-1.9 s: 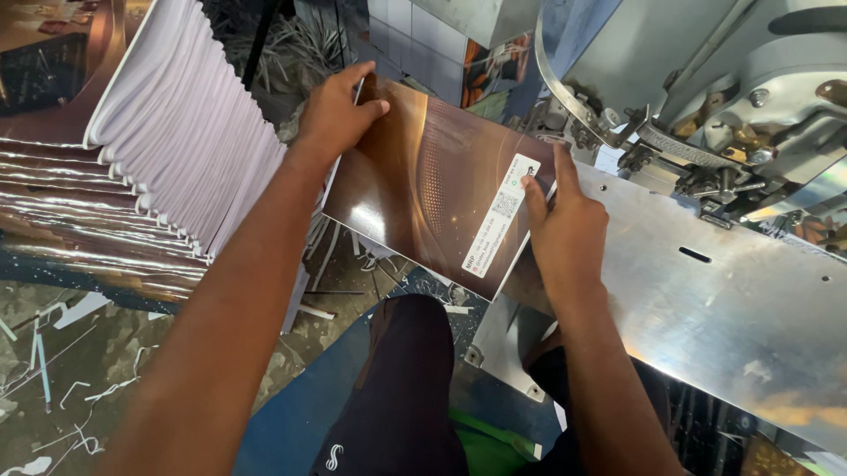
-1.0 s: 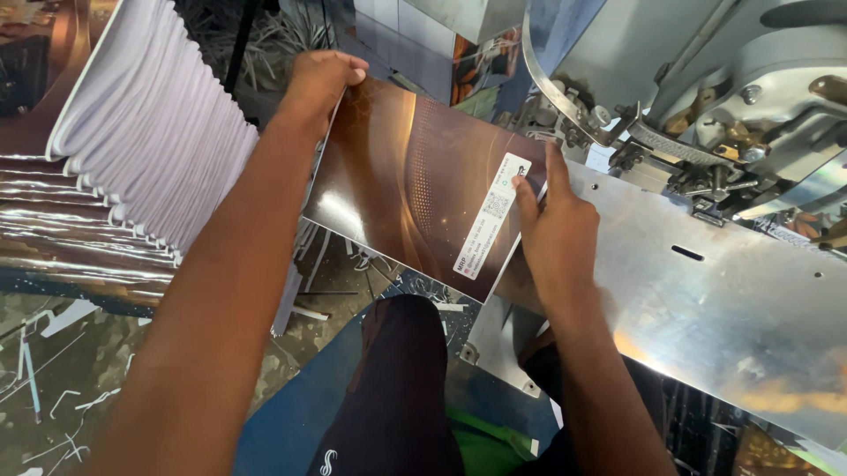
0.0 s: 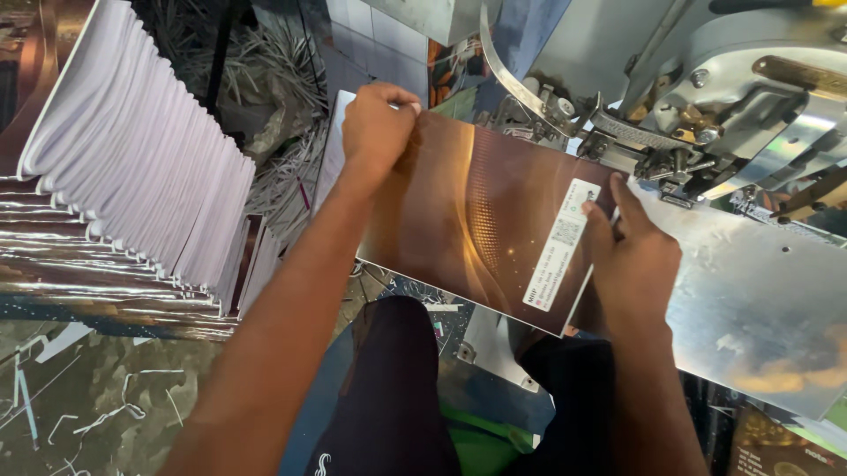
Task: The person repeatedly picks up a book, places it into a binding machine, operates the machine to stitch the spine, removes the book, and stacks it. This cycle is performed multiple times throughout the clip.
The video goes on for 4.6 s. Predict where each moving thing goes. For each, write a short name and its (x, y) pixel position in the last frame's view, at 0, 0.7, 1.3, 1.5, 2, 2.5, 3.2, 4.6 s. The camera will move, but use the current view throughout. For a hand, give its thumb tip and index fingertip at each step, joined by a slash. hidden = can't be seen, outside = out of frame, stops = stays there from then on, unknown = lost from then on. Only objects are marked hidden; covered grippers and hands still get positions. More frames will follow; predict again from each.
brown glossy noteX notebook: (487, 218) (560, 241) (563, 245) (568, 247) (576, 250) (605, 262) (644, 275) (714, 302)
left hand: (415, 106)/(414, 103) (483, 126)/(479, 123) (486, 135)/(487, 126) (492, 136)/(493, 127) (497, 139)/(499, 131) (524, 160)/(522, 139) (557, 171)/(545, 150) (600, 231)/(612, 188)
right hand: (588, 212)/(618, 180) (661, 236)/(712, 207) (669, 243)/(710, 207) (674, 246)/(717, 205) (681, 248)/(723, 207) (716, 259)/(760, 227) (759, 270)/(785, 237) (755, 266)/(794, 225)

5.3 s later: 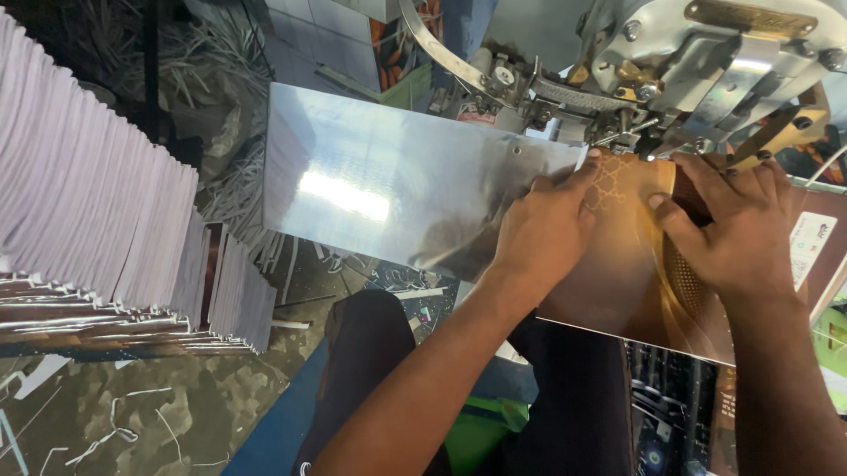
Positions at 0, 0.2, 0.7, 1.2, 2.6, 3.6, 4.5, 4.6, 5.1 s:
brown glossy noteX notebook: (695, 262) (696, 261) (698, 262) (725, 269) outside outside outside outside outside
left hand: (586, 212)/(597, 152) (587, 213)/(597, 153) (586, 208)/(597, 151) (609, 238)/(615, 187) (777, 301)/(780, 287) (738, 282)/(738, 278) (744, 280)/(731, 268) (741, 281)/(729, 268) (740, 288)/(730, 271)
right hand: (655, 204)/(686, 168) (658, 206)/(688, 170) (660, 209)/(685, 162) (737, 248)/(759, 166) (783, 377)/(817, 328) outside outside outside outside

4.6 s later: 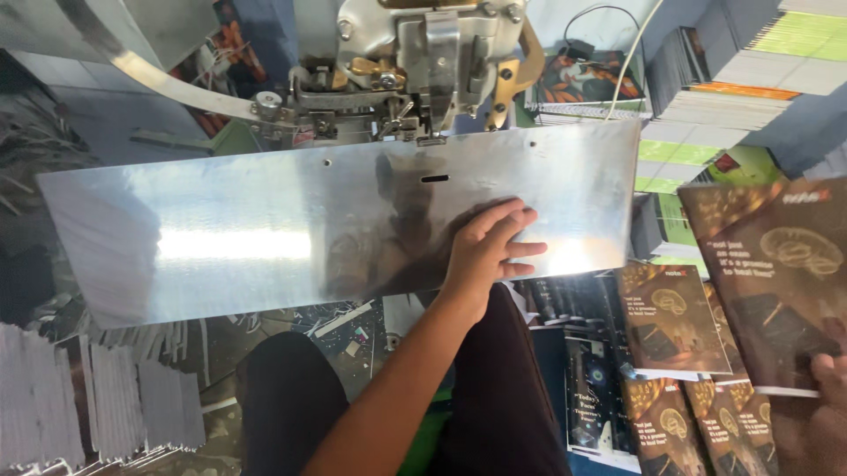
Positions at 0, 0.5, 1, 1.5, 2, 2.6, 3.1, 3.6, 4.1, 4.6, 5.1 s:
brown glossy noteX notebook: (781, 284) (764, 303) (693, 327) (693, 327) (693, 327) (693, 327) hidden hidden hidden hidden hidden
left hand: (515, 216)/(521, 205) (520, 221)/(523, 207) (519, 224)/(522, 208) (504, 226)/(502, 208) (405, 230)/(391, 200) (315, 243)/(296, 205) (165, 309)/(133, 263) outside outside outside outside
right hand: (813, 364)/(810, 349) (766, 358)/(764, 356) (696, 355)/(690, 357) (723, 236)/(736, 220) (565, 218)/(575, 180) (336, 216)/(316, 185) (323, 216)/(306, 194) (324, 219)/(304, 196) (323, 220)/(304, 193) (329, 219)/(310, 193) (207, 243)/(206, 206)

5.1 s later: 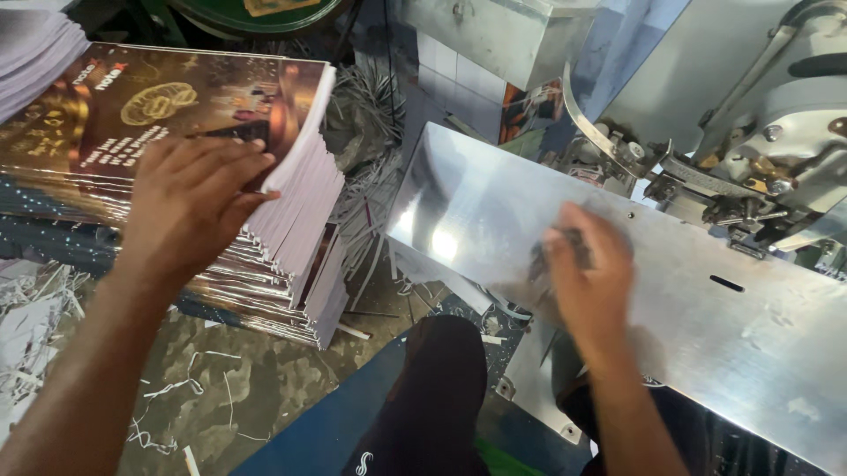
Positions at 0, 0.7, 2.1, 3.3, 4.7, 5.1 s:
brown glossy noteX notebook: (165, 116) (292, 159) (559, 294) (497, 258) (480, 173) (487, 203)
left hand: (276, 197)/(267, 161) (397, 288)/(375, 219) (489, 214)/(492, 178) (383, 266)/(387, 240) (312, 122)/(342, 114) (396, 132)/(398, 128)
right hand: (553, 235)/(565, 206) (412, 202)/(398, 177) (621, 344)/(614, 307) (598, 327)/(591, 282) (549, 233)/(541, 218) (583, 209)/(571, 218)

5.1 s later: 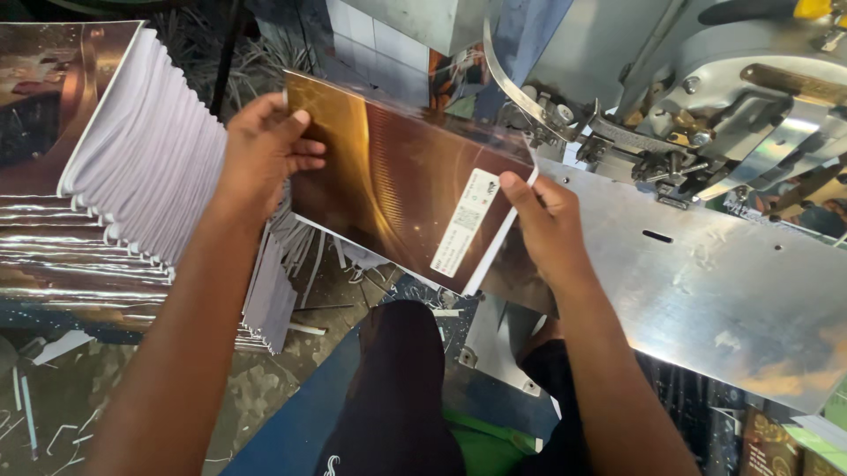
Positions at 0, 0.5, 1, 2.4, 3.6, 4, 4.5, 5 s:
brown glossy noteX notebook: (404, 185) (422, 195) (426, 198) (428, 202) (483, 225) (527, 236) (555, 242) (564, 246)
left hand: (304, 113)/(306, 108) (336, 123)/(344, 110) (343, 122)/(330, 82) (360, 117)/(364, 89) (417, 135)/(421, 112) (453, 147)/(455, 120) (479, 156)/(482, 131) (488, 162)/(492, 132)
right hand: (510, 181)/(500, 191) (524, 171)/(511, 175) (527, 166)/(517, 176) (523, 173)/(535, 219) (592, 195)/(606, 235) (637, 208)/(654, 246) (669, 228)/(708, 219) (681, 229)/(708, 212)

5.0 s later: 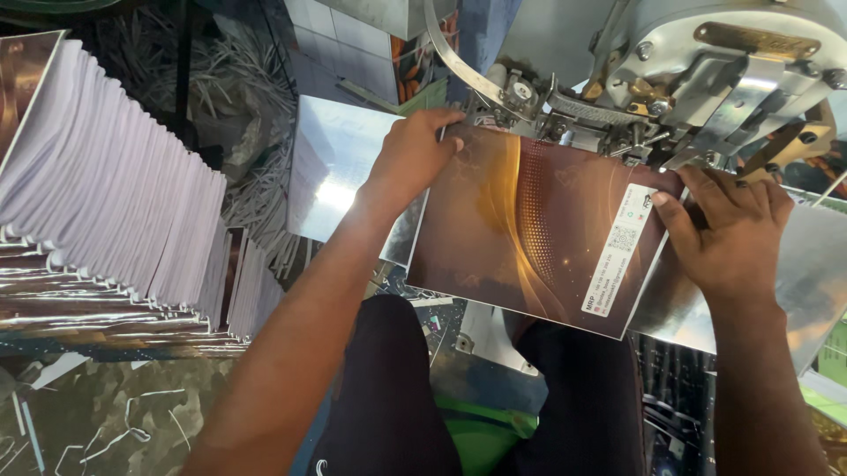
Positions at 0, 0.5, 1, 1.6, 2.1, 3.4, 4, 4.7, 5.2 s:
brown glossy noteX notebook: (543, 227) (544, 231) (544, 230) (567, 236) (602, 247) (656, 262) (700, 277) (721, 281) (715, 284)
left hand: (458, 145)/(461, 114) (463, 146)/(463, 114) (461, 147)/(458, 107) (482, 157)/(481, 123) (513, 164)/(512, 129) (556, 199)/(555, 158) (595, 217)/(606, 182) (613, 229)/(612, 184) (613, 229)/(616, 182)
right hand: (660, 201)/(687, 181) (668, 208)/(688, 182) (666, 203)/(687, 181) (697, 217)/(720, 194) (725, 212)/(752, 192) (644, 207)/(680, 177) (682, 220)/(695, 184) (704, 225)/(699, 179) (707, 232)/(710, 193)

